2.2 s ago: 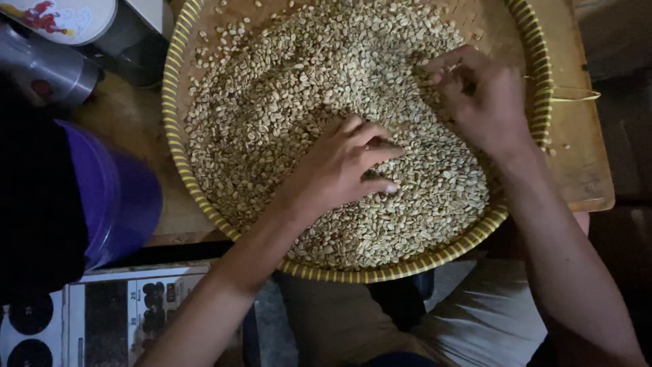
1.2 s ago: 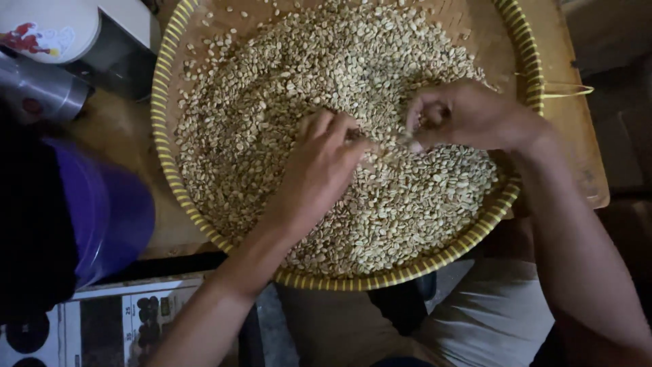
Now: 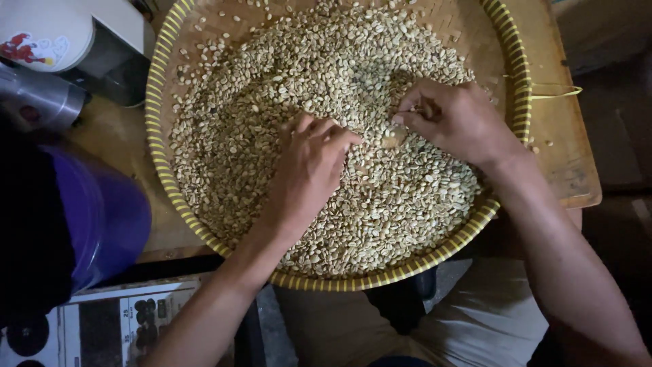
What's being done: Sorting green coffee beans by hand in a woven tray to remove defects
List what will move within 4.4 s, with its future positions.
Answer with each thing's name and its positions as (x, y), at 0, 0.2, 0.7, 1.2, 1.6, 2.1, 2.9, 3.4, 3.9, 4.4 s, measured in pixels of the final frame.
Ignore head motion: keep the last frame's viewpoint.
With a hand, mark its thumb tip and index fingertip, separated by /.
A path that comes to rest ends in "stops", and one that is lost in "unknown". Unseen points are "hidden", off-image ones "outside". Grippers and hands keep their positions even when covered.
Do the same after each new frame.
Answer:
left hand: (343, 152)/(354, 136) (339, 143)/(344, 125) (344, 149)/(349, 133) (347, 151)/(350, 132) (371, 182)/(377, 163) (375, 188)/(375, 182) (365, 158)/(362, 154) (365, 153)/(366, 136) (327, 136)/(342, 116) (376, 174)/(376, 163)
right hand: (401, 116)/(401, 116) (396, 127)/(395, 126) (379, 151)/(373, 149) (364, 157)/(365, 155) (410, 106)/(405, 125) (402, 110)/(415, 140) (389, 118)/(396, 148) (388, 100)/(391, 128) (408, 90)/(390, 94) (388, 115)/(392, 124)

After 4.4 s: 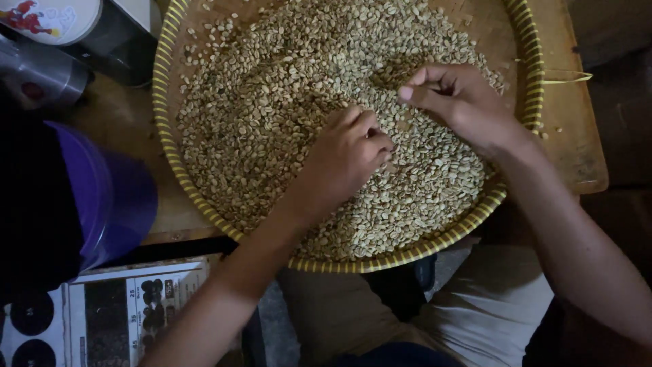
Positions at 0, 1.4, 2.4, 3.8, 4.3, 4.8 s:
left hand: (386, 156)/(387, 145) (337, 108)/(350, 92) (343, 120)/(354, 106) (337, 102)/(352, 79) (362, 63)/(386, 29) (334, 86)/(360, 58)
right hand: (402, 94)/(406, 104) (426, 78)/(406, 88) (403, 122)/(402, 113) (427, 107)/(409, 87) (444, 95)/(418, 82) (425, 17)/(407, 22)

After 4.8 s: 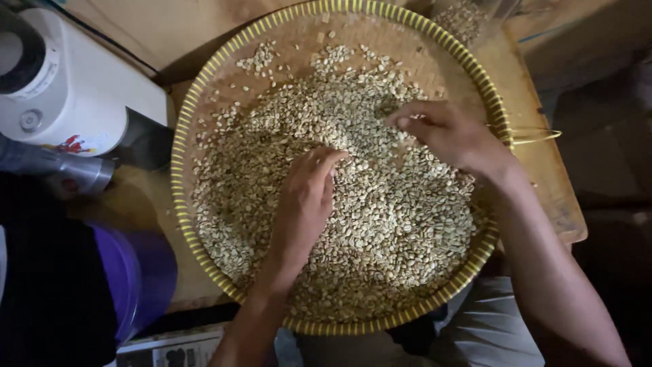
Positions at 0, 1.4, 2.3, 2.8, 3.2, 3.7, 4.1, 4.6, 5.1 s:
left hand: (325, 176)/(345, 155) (331, 171)/(339, 163) (330, 185)/(338, 178) (324, 179)/(336, 167) (315, 176)/(329, 164) (316, 174)/(331, 167) (318, 176)/(330, 168) (327, 181)/(342, 163) (330, 178)/(340, 159)
right hand: (395, 123)/(382, 123) (372, 186)/(362, 174) (367, 202)/(357, 193) (383, 166)/(387, 178) (343, 222)/(336, 204) (352, 185)/(345, 188) (358, 184)/(353, 193) (376, 141)/(358, 142) (368, 231)/(356, 229)

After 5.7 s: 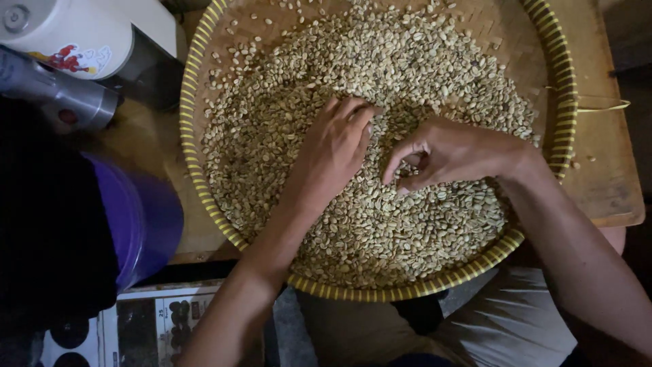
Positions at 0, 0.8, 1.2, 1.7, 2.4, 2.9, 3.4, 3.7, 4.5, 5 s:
small handful of defective coffee beans: hidden hidden hidden (431, 123) (429, 125) (424, 139) (448, 109) (463, 90) hidden hidden
left hand: (366, 129)/(378, 109) (382, 155)/(387, 129) (385, 191)/(388, 178) (388, 192)/(389, 183) (403, 161)/(395, 156) (394, 142)/(385, 128) (383, 141)/(394, 115) (354, 113)/(368, 100) (339, 114)/(360, 89) (322, 104)/(347, 82)
right hand: (403, 196)/(383, 187) (407, 153)/(394, 155) (432, 80)/(444, 115) (424, 104)/(408, 116) (420, 110)/(403, 123) (407, 124)/(390, 130) (456, 53)/(448, 78) (464, 62)/(437, 53) (425, 95)/(400, 91) (381, 155)/(366, 152)

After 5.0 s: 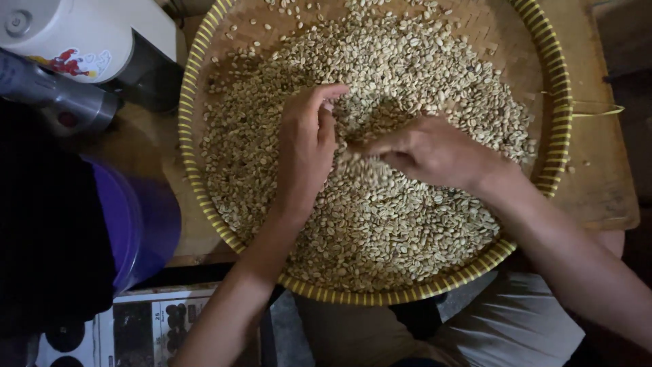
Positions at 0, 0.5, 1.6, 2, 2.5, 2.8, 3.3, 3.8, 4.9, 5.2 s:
left hand: (320, 108)/(345, 87) (325, 111)/(340, 91) (316, 106)/(330, 88) (318, 107)/(331, 88) (324, 106)/(335, 89) (329, 108)/(338, 90) (329, 111)/(338, 92) (344, 115)/(343, 98) (359, 132)/(362, 124) (358, 135)/(363, 124)
right hand: (378, 159)/(364, 156) (396, 161)/(370, 157) (340, 174)/(331, 162) (354, 159)/(342, 161) (373, 141)/(363, 150) (388, 114)/(396, 128) (383, 116)/(396, 140) (385, 205)/(391, 180) (413, 166)/(397, 157) (410, 175)/(391, 162)

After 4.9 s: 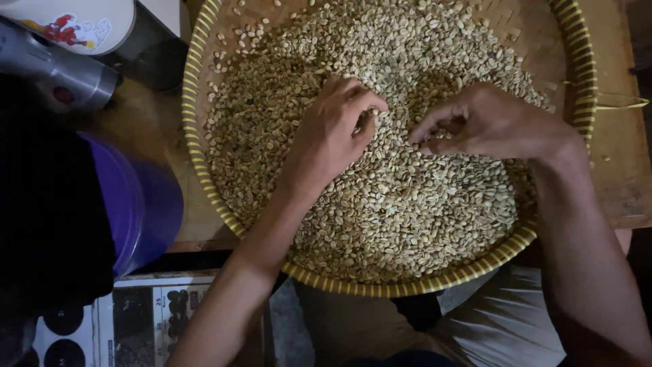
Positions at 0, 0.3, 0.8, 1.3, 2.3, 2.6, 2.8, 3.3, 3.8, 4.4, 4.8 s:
left hand: (374, 117)/(378, 109) (373, 120)/(379, 109) (373, 121)/(378, 110) (378, 122)/(383, 112) (365, 106)/(376, 98) (395, 142)/(394, 125) (387, 134)/(393, 121) (383, 131)/(388, 121) (375, 116)/(382, 125) (366, 101)/(374, 102) (352, 105)/(371, 98)
right hand: (430, 155)/(413, 145) (427, 164)/(407, 150) (419, 159)/(405, 152) (437, 91)/(449, 111) (435, 100)/(433, 93) (431, 135)/(414, 122) (421, 154)/(404, 141) (415, 145)/(402, 143) (488, 33)/(495, 78) (459, 72)/(477, 84) (389, 144)/(405, 148)

